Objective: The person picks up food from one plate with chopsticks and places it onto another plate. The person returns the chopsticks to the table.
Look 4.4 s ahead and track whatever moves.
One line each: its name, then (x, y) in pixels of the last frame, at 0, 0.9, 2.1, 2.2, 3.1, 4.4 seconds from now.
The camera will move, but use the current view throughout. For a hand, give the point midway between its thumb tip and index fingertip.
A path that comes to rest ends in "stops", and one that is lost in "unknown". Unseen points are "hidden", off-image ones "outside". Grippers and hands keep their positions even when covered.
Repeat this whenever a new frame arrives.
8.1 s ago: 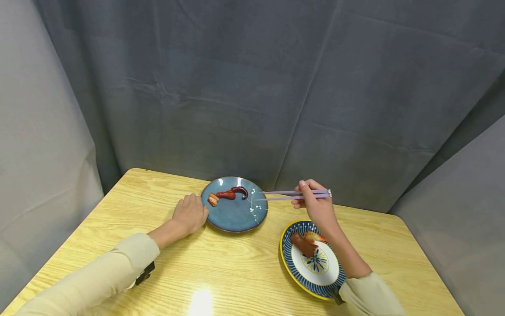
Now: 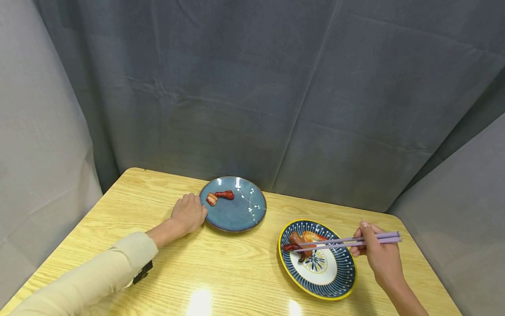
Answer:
pair of lilac chopsticks: (346, 242) (346, 245) (347, 231) (344, 228) (309, 207) (277, 194)
right hand: (363, 227) (363, 229) (362, 217) (359, 214) (323, 195) (289, 183)

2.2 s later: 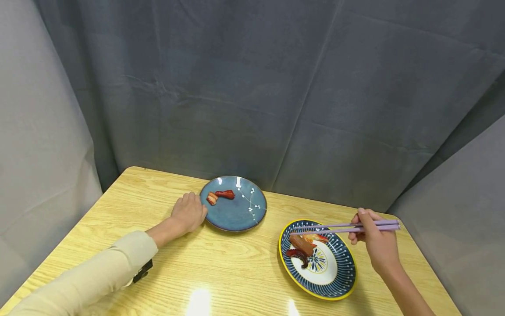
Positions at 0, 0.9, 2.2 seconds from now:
pair of lilac chopsticks: (345, 228) (310, 207) (277, 194)
right hand: (360, 215) (323, 195) (290, 183)

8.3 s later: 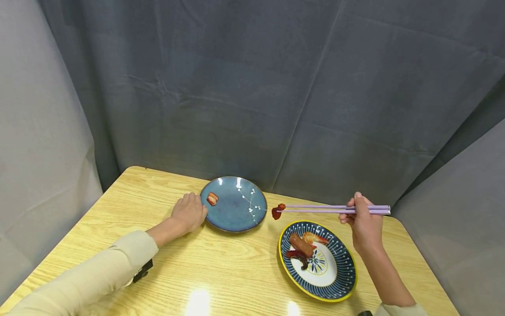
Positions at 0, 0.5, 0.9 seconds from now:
pair of lilac chopsticks: (335, 209) (347, 217) (358, 225)
small red-brown drumstick: (278, 212) (287, 217) (295, 224)
right hand: (356, 198) (367, 206) (378, 213)

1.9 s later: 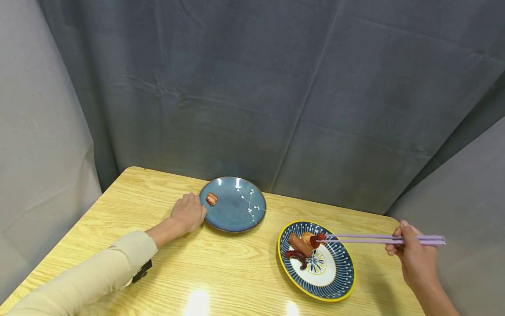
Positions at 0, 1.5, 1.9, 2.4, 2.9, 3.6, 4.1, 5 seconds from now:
pair of lilac chopsticks: (382, 239) (385, 243) (379, 243) (373, 245) (371, 244) (369, 233) (349, 220) (310, 202)
small red-brown drumstick: (317, 240) (327, 247) (327, 248) (326, 251) stops
right hand: (400, 227) (404, 228) (398, 229) (391, 230) (390, 228) (385, 218) (365, 206) (328, 190)

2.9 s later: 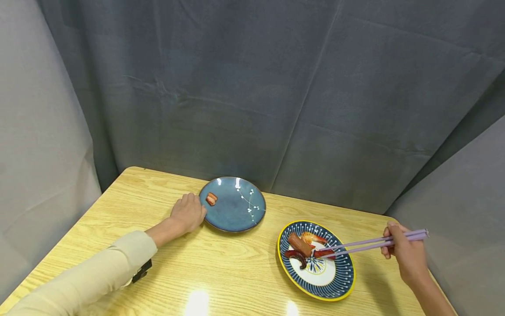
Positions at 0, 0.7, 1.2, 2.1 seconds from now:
pair of lilac chopsticks: (371, 244) (369, 232) (348, 219) (310, 202)
right hand: (389, 228) (384, 217) (364, 206) (327, 190)

